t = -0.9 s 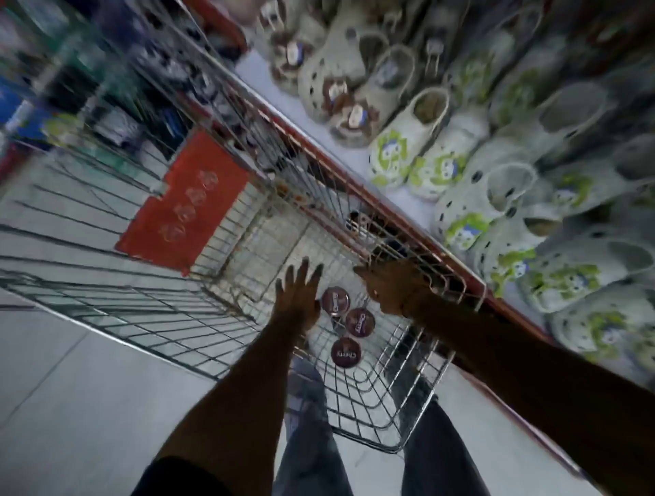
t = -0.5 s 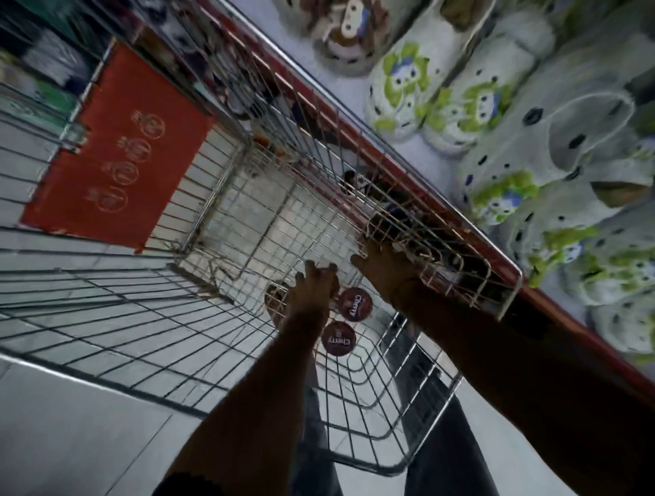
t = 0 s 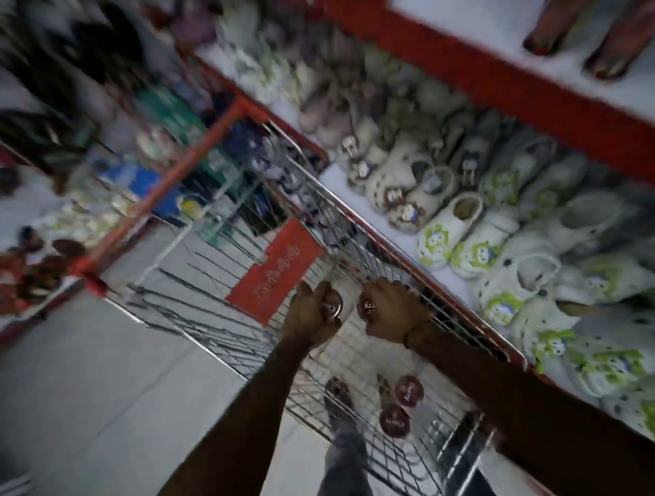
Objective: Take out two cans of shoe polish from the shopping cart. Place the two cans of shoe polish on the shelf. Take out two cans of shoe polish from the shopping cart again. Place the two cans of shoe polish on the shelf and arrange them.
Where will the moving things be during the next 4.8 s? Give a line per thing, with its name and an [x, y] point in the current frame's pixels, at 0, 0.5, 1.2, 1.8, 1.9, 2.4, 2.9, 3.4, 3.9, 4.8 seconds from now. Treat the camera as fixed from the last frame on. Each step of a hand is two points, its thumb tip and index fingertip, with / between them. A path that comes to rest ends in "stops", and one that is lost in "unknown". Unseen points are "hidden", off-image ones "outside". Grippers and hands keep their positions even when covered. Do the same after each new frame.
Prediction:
round maroon Cherry shoe polish tin: [331, 304] [432, 117] outside outside outside outside stops
round maroon Cherry shoe polish tin: [368, 306] [541, 119] outside outside outside outside stops
round maroon Cherry shoe polish tin: [395, 421] [395, 421] [395, 421] [395, 421] [395, 421] [395, 421] [395, 421] [386, 400] [371, 240] outside
round maroon Cherry shoe polish tin: [409, 391] [409, 391] [409, 391] [409, 391] [409, 391] [409, 391] [409, 391] [400, 381] [437, 233] outside
left hand: [336, 321]/[325, 285] [449, 168]/[419, 96] outside outside outside [559, 166]/[551, 140] [404, 406]/[387, 375] [394, 408]/[375, 379] [389, 271]/[367, 231] outside
right hand: [369, 329]/[367, 289] [515, 168]/[579, 85] outside outside outside outside [413, 384]/[410, 356] [402, 378]/[401, 359] [414, 258]/[434, 204] outside

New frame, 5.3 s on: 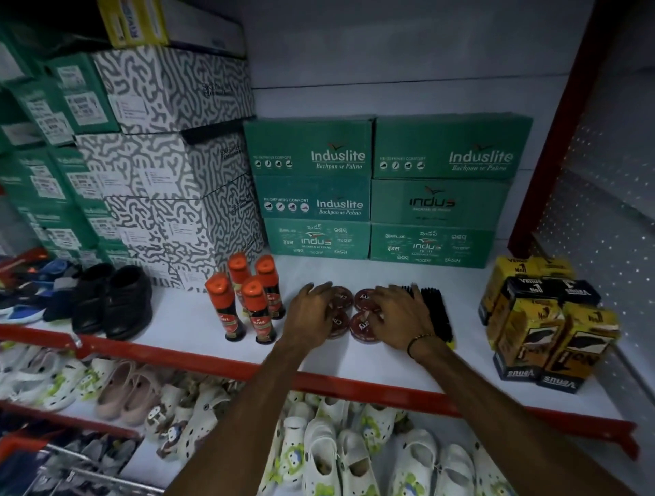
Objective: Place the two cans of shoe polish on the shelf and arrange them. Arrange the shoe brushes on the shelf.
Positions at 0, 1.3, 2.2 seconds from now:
pair of yellow shoe brushes with black bristles: [434, 312] [417, 321] [417, 314]
left hand: [324, 313]/[337, 291] [342, 310]/[352, 291] [411, 342]/[418, 309]
right hand: [370, 315]/[365, 299] [385, 294]/[381, 279] [432, 345]/[422, 313]

